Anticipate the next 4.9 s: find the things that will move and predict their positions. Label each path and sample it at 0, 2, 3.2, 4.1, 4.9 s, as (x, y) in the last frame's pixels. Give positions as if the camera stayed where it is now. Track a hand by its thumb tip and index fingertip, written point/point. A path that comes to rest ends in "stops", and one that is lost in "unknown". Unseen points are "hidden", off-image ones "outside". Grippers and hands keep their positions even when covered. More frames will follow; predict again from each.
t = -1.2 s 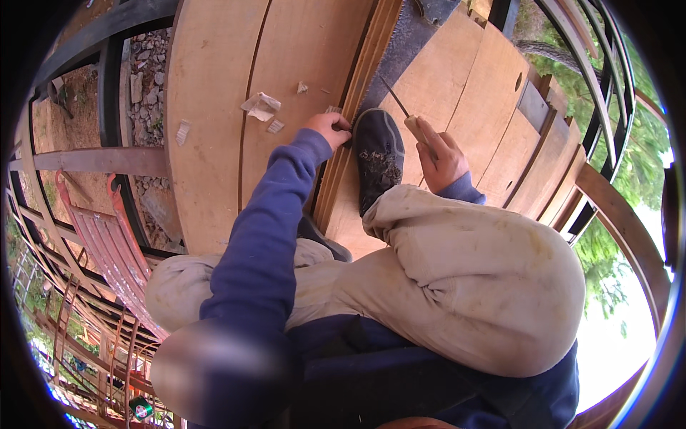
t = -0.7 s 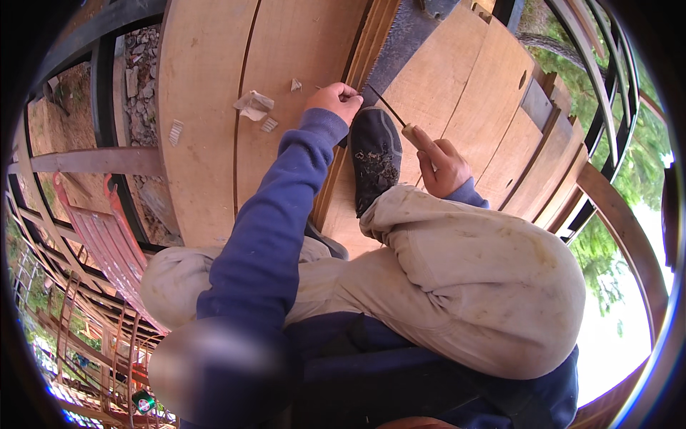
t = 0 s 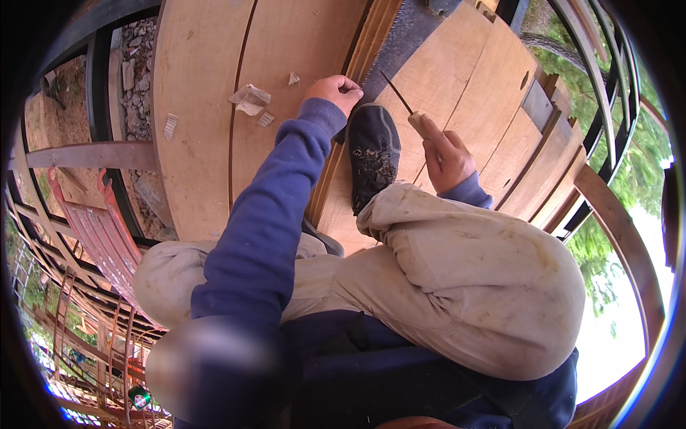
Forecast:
metal file with wooden handle: (412, 113) (405, 111) (403, 109) (398, 108) (405, 100)
right hand: (429, 145)/(425, 117) (428, 139)/(415, 113) (415, 128)/(431, 129) (411, 121)/(427, 122) (414, 117)/(431, 120)

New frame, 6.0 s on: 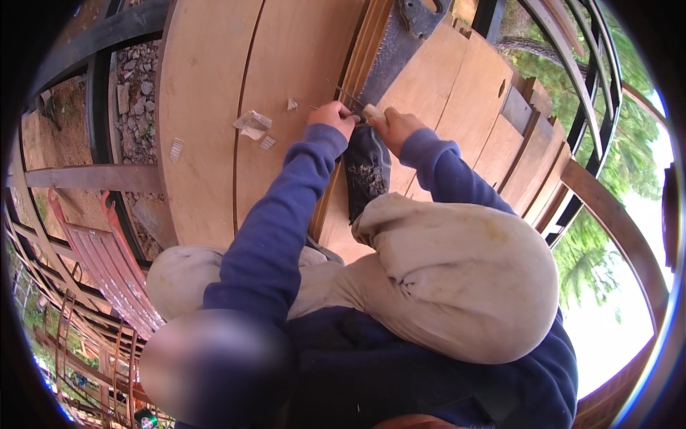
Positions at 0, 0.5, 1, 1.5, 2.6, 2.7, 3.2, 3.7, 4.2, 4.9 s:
metal file with wooden handle: (363, 107) (391, 133) (363, 105) (391, 132) (383, 123) (368, 109) (394, 128) (394, 128) (377, 97) (378, 111)
right hand: (374, 119)/(390, 120) (401, 147)/(416, 150) (373, 122)/(390, 123) (400, 146)/(415, 148) (388, 134)/(404, 135) (378, 120)/(395, 120) (402, 142)/(415, 145) (402, 141)/(418, 143) (384, 111)/(398, 112) (389, 123)/(405, 125)

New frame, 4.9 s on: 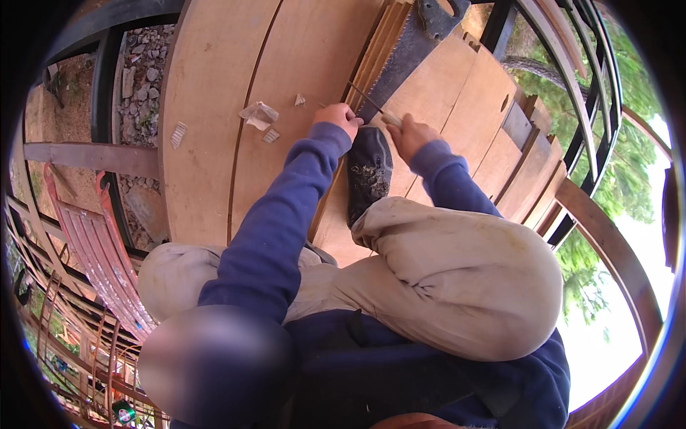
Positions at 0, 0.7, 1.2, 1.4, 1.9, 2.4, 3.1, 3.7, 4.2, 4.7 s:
metal file with wooden handle: (383, 114) (394, 132) (369, 110) (392, 117) (388, 126) (395, 124) (391, 133) (396, 140) (389, 136) (399, 114)
left hand: (361, 119)/(349, 121) (360, 119)/(348, 121) (357, 123)/(346, 124) (363, 118)/(351, 122) (360, 119)/(348, 121) (362, 117)/(350, 120) (361, 122)/(350, 124) (349, 128)/(344, 130) (355, 124)/(345, 129) (360, 114)/(348, 121)
right hand: (392, 126)/(408, 130) (402, 147)/(417, 149) (379, 126)/(396, 127) (400, 133)/(414, 135) (394, 138)/(410, 142) (406, 141)/(418, 141) (398, 143)/(412, 145) (406, 155)/(415, 155) (398, 146)/(411, 149) (406, 133)/(412, 128)

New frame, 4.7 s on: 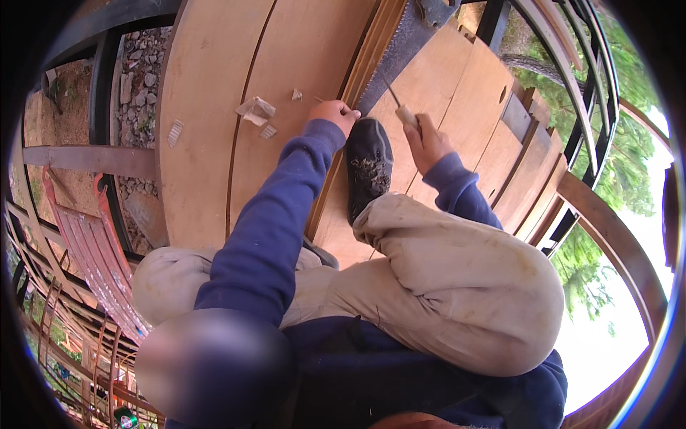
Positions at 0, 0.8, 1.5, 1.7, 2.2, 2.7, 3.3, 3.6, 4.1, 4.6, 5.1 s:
metal file with wooden handle: (401, 107) (403, 127) (371, 90) (399, 116) (389, 115) (398, 129) (387, 121) (389, 107) (408, 118) (404, 129) (406, 131)
hand saw with dark handle: (401, 47) (406, 47) (403, 43) (407, 44) (410, 46) (407, 45) (394, 35) (418, 49) (407, 38) (409, 43) (410, 43)
left hand: (361, 109)/(349, 116) (364, 112)/(349, 114) (363, 111)/(348, 112) (366, 111)/(350, 115) (368, 113)/(353, 117) (356, 118)/(345, 121) (359, 118)/(348, 119) (371, 113)/(365, 114) (350, 122)/(348, 123) (359, 110)/(350, 114) (367, 109)/(352, 113)
right hand: (408, 126)/(414, 121) (415, 143)/(425, 142) (385, 105)/(397, 106) (409, 128)/(420, 127) (398, 129)/(412, 131) (407, 143)/(419, 145) (392, 132)/(402, 129) (394, 115)/(406, 117) (412, 132)/(419, 131) (413, 144)/(422, 142) (416, 147)/(427, 143)

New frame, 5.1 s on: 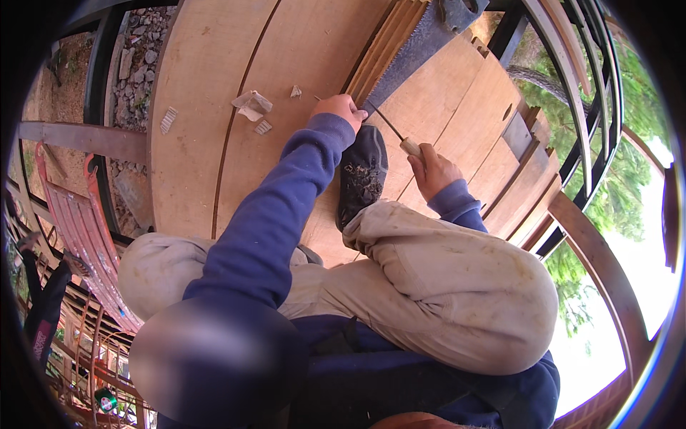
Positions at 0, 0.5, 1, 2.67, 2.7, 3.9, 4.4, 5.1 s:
metal file with wooden handle: (402, 139) (392, 131) (398, 136) (390, 134) (390, 133) (368, 104) (395, 139) (390, 111)
right hand: (411, 157)/(422, 154) (400, 144)/(413, 146) (406, 149)/(418, 151) (398, 147)/(413, 148) (396, 146)/(412, 148) (378, 116)/(394, 121) (404, 157)/(417, 159) (397, 128)/(410, 130)

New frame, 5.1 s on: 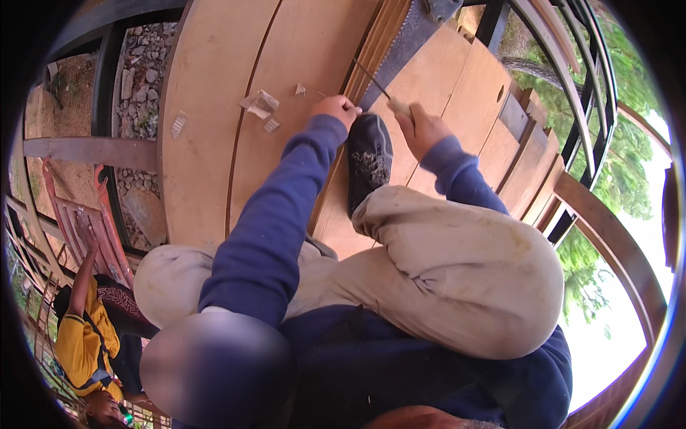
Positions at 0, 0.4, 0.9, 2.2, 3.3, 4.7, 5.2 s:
metal file with wooden handle: (390, 100) (398, 128) (384, 94) (399, 126) (398, 130) (435, 116) (428, 54)
left hand: (360, 110)/(350, 113) (358, 111)/(348, 113) (358, 112)/(349, 113) (358, 112)/(351, 113) (358, 114)/(350, 114) (351, 105)/(345, 105) (357, 103)/(356, 99)
right hand: (399, 114)/(411, 116) (406, 141)/(420, 142) (390, 108)/(403, 111) (409, 140)/(423, 142) (404, 139)/(420, 142) (417, 131)/(425, 141) (399, 71)/(396, 75)

